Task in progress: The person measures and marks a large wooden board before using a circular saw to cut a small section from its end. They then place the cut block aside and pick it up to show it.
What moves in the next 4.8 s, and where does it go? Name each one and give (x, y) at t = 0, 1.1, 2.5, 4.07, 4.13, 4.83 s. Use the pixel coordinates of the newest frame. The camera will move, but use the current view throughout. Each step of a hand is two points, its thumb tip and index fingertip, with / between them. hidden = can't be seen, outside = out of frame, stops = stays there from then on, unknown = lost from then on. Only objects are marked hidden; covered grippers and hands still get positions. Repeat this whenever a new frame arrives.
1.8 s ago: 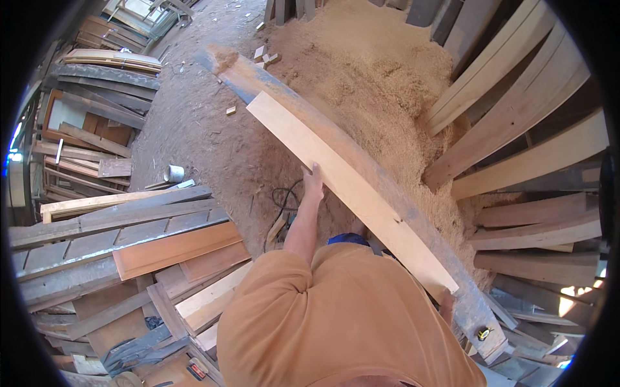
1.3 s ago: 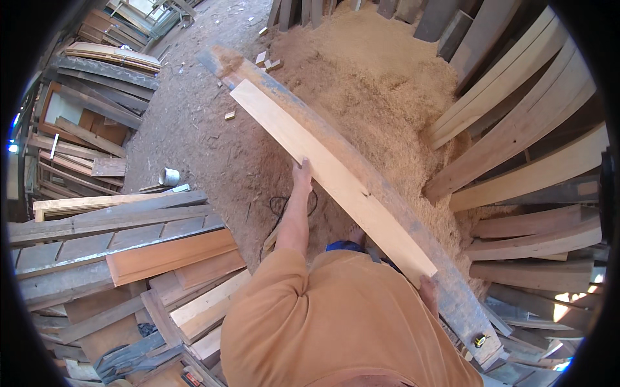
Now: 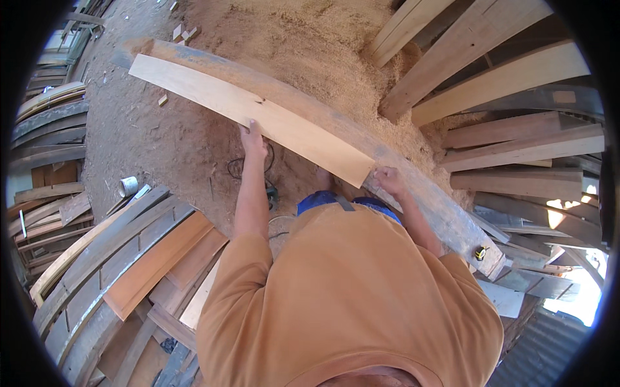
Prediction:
teal circular saw with wooden guide: (270, 195) (270, 195) (270, 195) (268, 191) (268, 192) (244, 216)
left hand: (255, 122)/(243, 118) (352, 178)/(339, 169) (307, 256)/(307, 255) (315, 250)/(308, 256) (315, 250)/(309, 256) (319, 235)/(315, 237)
right hand: (375, 175)/(376, 179) (426, 198)/(427, 196) (312, 211)/(314, 204) (291, 186)/(290, 182) (289, 186)/(289, 183) (257, 211)/(251, 205)

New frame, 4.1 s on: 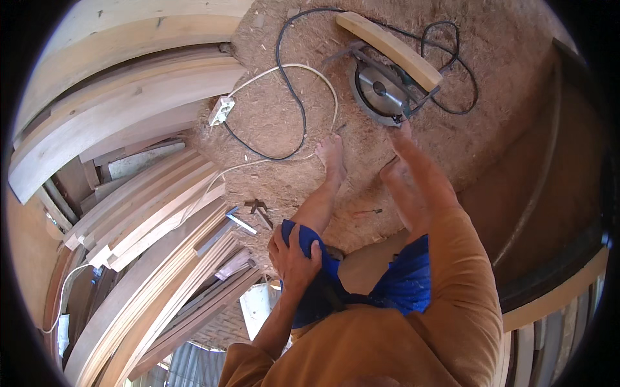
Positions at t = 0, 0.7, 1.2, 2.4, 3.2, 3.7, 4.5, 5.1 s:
teal circular saw with wooden guide: (387, 79) (435, 158) (419, 347) (406, 369) (406, 363) (412, 359) (424, 368) (433, 358)
left hand: (314, 246)/(296, 227) (341, 247)/(332, 229) (392, 264)/(398, 249) (422, 335)/(437, 297) (424, 332)/(440, 292) (432, 326)/(447, 285) (445, 343)/(465, 308) (457, 324)/(474, 282)
right hand: (388, 113)/(391, 108) (418, 160)/(431, 133) (396, 379)/(416, 363) outside/(398, 380) (386, 382)/(398, 373) (393, 380)/(403, 371) (405, 383)/(418, 372) (415, 383)/(431, 371)

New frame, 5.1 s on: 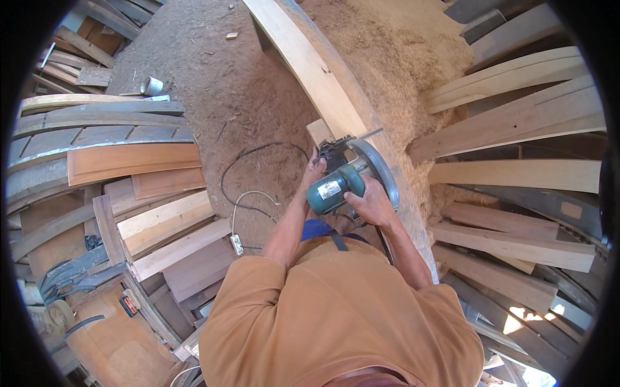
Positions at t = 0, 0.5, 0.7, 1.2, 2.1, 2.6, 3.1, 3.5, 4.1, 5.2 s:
teal circular saw with wooden guide: (347, 176) (343, 167) (340, 162) (334, 151) (318, 121) (315, 112) (307, 98) (296, 84) (285, 66) (269, 41)
left hand: (324, 156)/(317, 144) (319, 150)/(315, 137) (318, 146)/(315, 133) (312, 134)/(311, 123) unknown
right hand: (348, 195)/(349, 178) (343, 184)/(343, 167) (339, 179)/(339, 162) (334, 165)/(333, 149) (319, 135)/(320, 121) (309, 116)/(309, 104) (299, 98)/(299, 88) (292, 86)/(292, 77) (279, 68)/(281, 60) (259, 43)/(263, 39)

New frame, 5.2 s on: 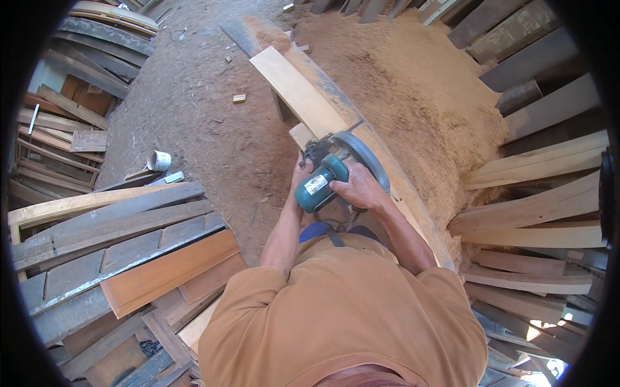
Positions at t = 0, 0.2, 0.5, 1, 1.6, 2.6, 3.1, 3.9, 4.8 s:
teal circular saw with wooden guide: (336, 169) (329, 161) (323, 154) (307, 135) (298, 120) (269, 89) (257, 77) (242, 61) (225, 77)
left hand: (314, 158)/(316, 143) (308, 149)/(308, 137) (302, 142)/(304, 130) unknown
right hand: (335, 185)/(332, 171) (328, 177)/(325, 162) (322, 167)/(317, 152) (308, 149)/(304, 136) (293, 127)/(291, 115) (261, 95)/(264, 91) (249, 81)/(253, 77) (234, 65)/(239, 61) (207, 79)/(213, 74)

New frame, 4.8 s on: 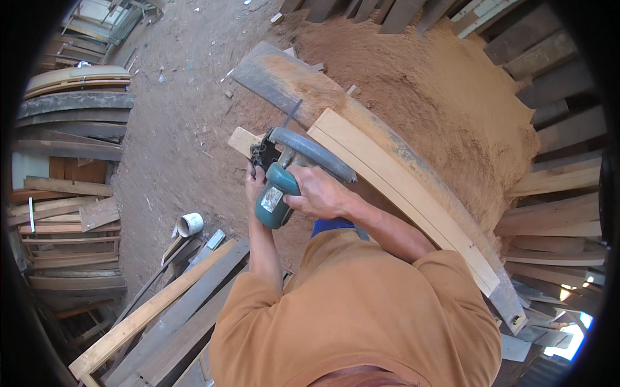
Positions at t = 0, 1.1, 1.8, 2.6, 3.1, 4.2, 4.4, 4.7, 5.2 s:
pale wooden plank: (407, 189) (405, 185) (425, 177) (423, 174) (427, 183) (435, 207) (428, 199) (418, 183) (413, 166)
teal circular saw with wooden guide: (291, 169) (459, 322) (381, 334) (410, 330) (410, 334) (411, 300) (417, 300) stops
left hand: (262, 163)/(261, 151) (409, 232)/(431, 221) (444, 242)/(463, 239) (473, 271)/(494, 271) (471, 274)/(492, 275) (472, 279)/(494, 276) (472, 276)/(494, 276) (469, 272)/(489, 270) (474, 273)/(494, 263)
right hand: (290, 199)/(289, 183) (465, 335)/(467, 334) (386, 335)/(384, 335) (409, 326)/(409, 327) (413, 323)/(411, 323) (398, 278)/(400, 277) (402, 277)/(402, 277) (403, 283)/(402, 282) (425, 317)/(423, 316)

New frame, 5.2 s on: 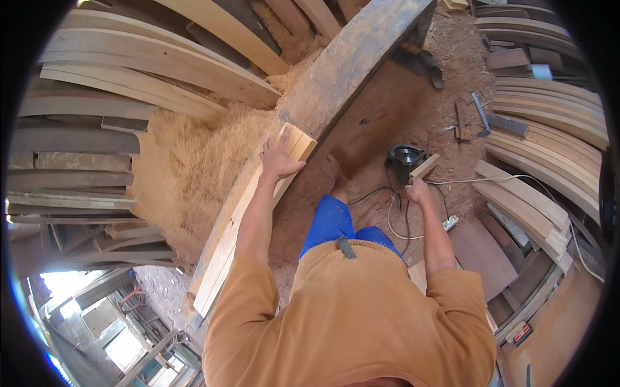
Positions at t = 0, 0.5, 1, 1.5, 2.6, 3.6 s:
pale wooden plank: (250, 201) (271, 189) (253, 194) (243, 195) (262, 176) (244, 221)
yellow and black tape measure: hidden outside outside outside outside (281, 64)
left hand: (301, 163)/(286, 127) (295, 170)/(290, 132) (302, 170)/(293, 147) (289, 174)/(284, 152) (304, 163)/(292, 150) (321, 141)/(304, 121)
right hand: (407, 187)/(411, 183) (332, 153)/(340, 148) (305, 156)/(312, 144) (359, 66)/(360, 66) (418, 7)/outside (285, 58)/(275, 64)

